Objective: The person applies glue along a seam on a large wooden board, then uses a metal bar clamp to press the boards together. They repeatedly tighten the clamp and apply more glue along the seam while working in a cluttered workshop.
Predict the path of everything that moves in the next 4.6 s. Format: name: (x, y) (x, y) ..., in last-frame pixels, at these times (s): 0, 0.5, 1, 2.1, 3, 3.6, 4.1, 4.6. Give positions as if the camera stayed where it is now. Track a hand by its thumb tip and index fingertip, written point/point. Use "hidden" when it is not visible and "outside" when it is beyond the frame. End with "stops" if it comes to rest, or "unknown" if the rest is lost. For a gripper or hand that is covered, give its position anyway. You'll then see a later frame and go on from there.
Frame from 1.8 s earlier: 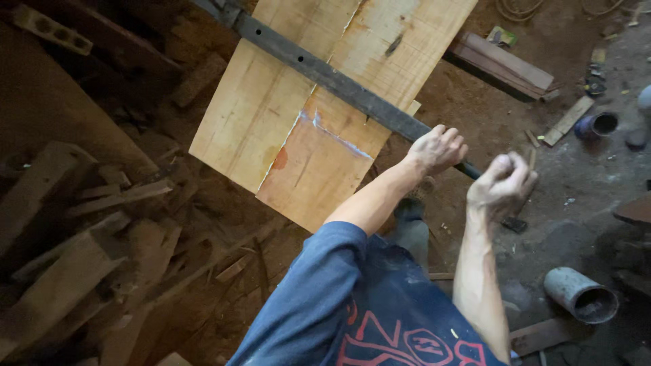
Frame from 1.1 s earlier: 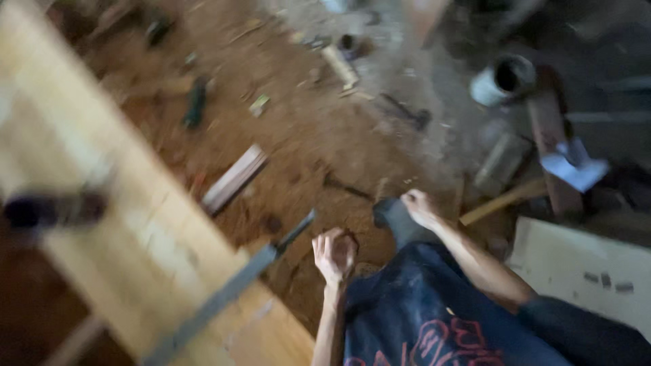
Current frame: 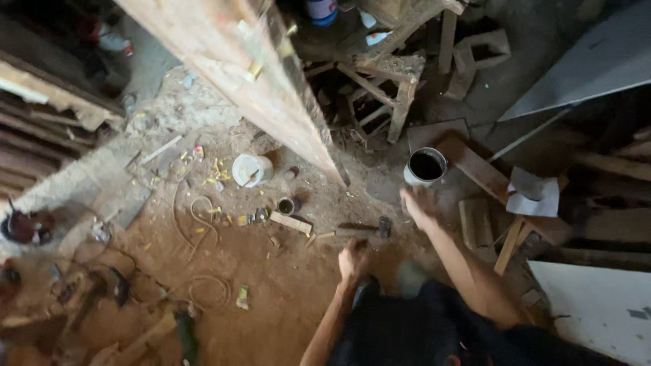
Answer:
small white glue bottle: (377, 39) (377, 39) (377, 41) outside outside outside outside outside
left hand: (369, 246)/(364, 239) (380, 184)/(377, 180) (402, 162)/(394, 162) outside outside outside outside outside
right hand: (402, 191)/(404, 199) (376, 41)/(380, 47) (372, 42)/(374, 40) outside outside outside outside outside

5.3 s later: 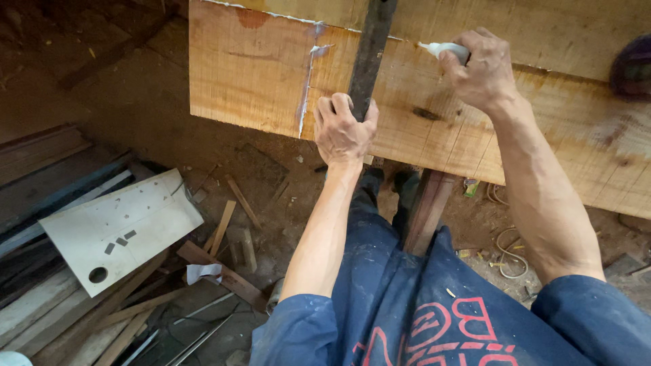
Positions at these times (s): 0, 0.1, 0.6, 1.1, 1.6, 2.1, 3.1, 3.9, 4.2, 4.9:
small white glue bottle: (446, 51) (449, 52) (449, 53) (475, 151) (578, 226) (649, 240) (607, 89) outside outside outside
open purple can: (633, 69) (633, 69) (633, 69) (633, 69) (633, 69) outside outside stops
left hand: (371, 103)/(348, 105) (371, 103)/(348, 105) (372, 103)/(347, 103) (364, 100)/(339, 100) (520, 132)/(501, 111) outside (537, 102)/(528, 77) (554, 86)/(561, 56) (521, 99)/(528, 69) (535, 106)/(547, 73)
right hand: (447, 55)/(452, 49) (448, 55)/(454, 49) (448, 62)/(457, 58) (467, 155)/(473, 146) (568, 230)/(572, 223) (637, 244)/(641, 236) (611, 97)/(612, 85) outside outside/(649, 121) outside/(645, 115)

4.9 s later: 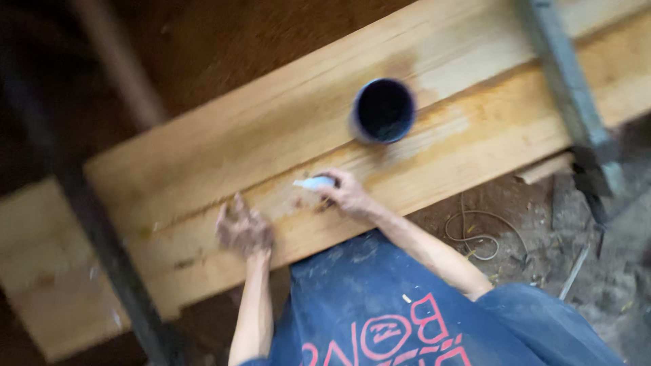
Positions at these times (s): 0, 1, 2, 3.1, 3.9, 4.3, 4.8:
small white glue bottle: (317, 183) (254, 184) (255, 185) (250, 190) (257, 191) (276, 186) (366, 182)
left hand: (253, 212)/(237, 196) (248, 212)/(238, 213) (249, 212)/(238, 212) (246, 212)/(236, 213) (247, 212)/(237, 214) (253, 210)/(245, 213) (315, 171)/(303, 157)
right hand: (316, 187)/(312, 179) (252, 187)/(251, 176) (253, 187)/(255, 179) (247, 193)/(251, 184) (254, 192)/(258, 184) (275, 191)/(278, 183) (365, 187)/(362, 179)

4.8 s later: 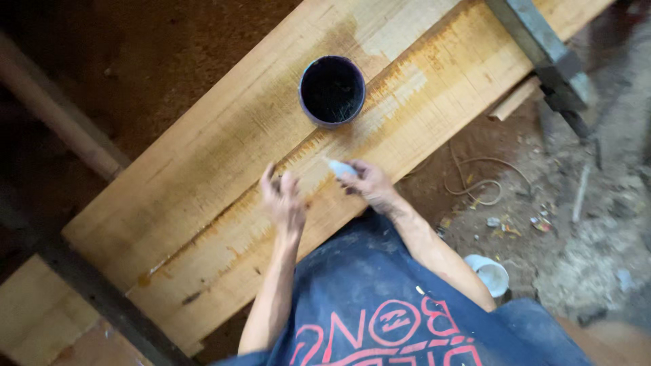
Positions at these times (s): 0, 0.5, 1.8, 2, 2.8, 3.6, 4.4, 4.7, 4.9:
small white glue bottle: (343, 169) (454, 110) (400, 86) (388, 83) (388, 77) (447, 66) (455, 55) stops
open purple can: (333, 91) (305, 124) (281, 206) stops
light blue-grey metal bar clamp: (534, 41) (534, 41) (534, 41) (534, 41) (534, 41) (534, 41) outside outside outside
left hand: (287, 174)/(272, 164) (306, 146)/(289, 135) (351, 124)/(335, 113) (350, 123)/(334, 112) (350, 122)/(334, 111) (350, 123)/(335, 114) (581, 97)/(597, 80) (613, 106)/(598, 94) (600, 109)/(587, 97)
right hand: (342, 175)/(338, 168) (456, 118)/(444, 109) (399, 89)/(398, 85) (386, 86)/(388, 80) (386, 80)/(387, 75) (435, 64)/(446, 55) (628, 97)/(627, 98) (576, 124)/(562, 128) (569, 133)/(556, 134)

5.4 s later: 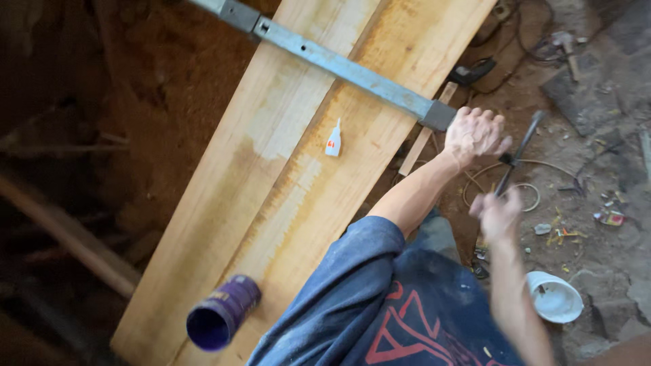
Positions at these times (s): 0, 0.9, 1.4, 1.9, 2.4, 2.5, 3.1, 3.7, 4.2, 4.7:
light blue-grey metal bar clamp: (341, 68) (349, 66) (345, 61) (357, 79) (344, 77) (337, 71) (345, 73) (341, 75) (372, 73) (372, 73)
left hand: (507, 140)/(492, 129) (509, 133)/(494, 134) (509, 128)/(494, 133) (508, 132)/(499, 132) (507, 136)/(498, 136) (508, 136)/(499, 135) (504, 159)/(489, 155) (508, 145)/(503, 158) (452, 198)/(443, 195) (386, 202)/(382, 200)
right hand: (488, 196)/(495, 183) (499, 218)/(487, 220) (600, 134)/(584, 144) (608, 71)/(602, 81) (609, 64)/(608, 74) (607, 61)/(605, 72) (557, 51)/(566, 58) (550, 54)/(555, 58) (542, 99)/(551, 90) (383, 162)/(391, 156)

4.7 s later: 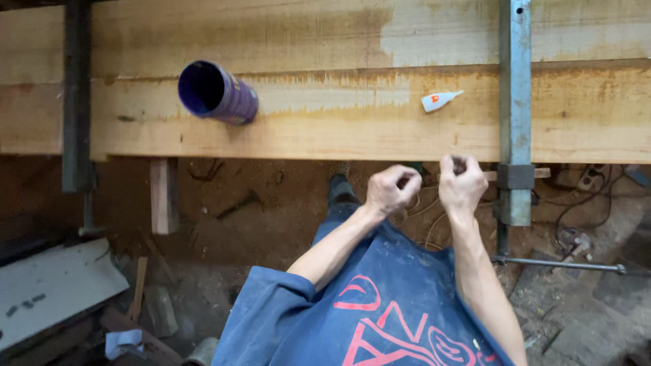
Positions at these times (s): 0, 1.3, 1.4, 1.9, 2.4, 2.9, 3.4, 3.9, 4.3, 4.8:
small white glue bottle: (438, 101) (374, 72) (373, 71) (375, 72) (381, 71) (374, 77) (403, 96) (378, 85) (375, 82) (367, 84)
left hand: (418, 177)/(415, 173) (358, 99)/(350, 103) (358, 99)/(351, 102) (359, 101)/(351, 104) (358, 101)/(350, 105) (358, 100)/(351, 104) (356, 99)/(351, 103) (345, 98)/(340, 104) (350, 100)/(345, 106) (360, 119)/(351, 127)
right hand: (448, 154)/(455, 158) (373, 76)/(378, 67) (372, 75)/(377, 66) (374, 73)/(380, 68) (377, 73)/(383, 66) (374, 77)/(377, 72) (393, 102)/(400, 93) (364, 89)/(372, 82) (363, 89)/(377, 69) (400, 115)/(416, 100)

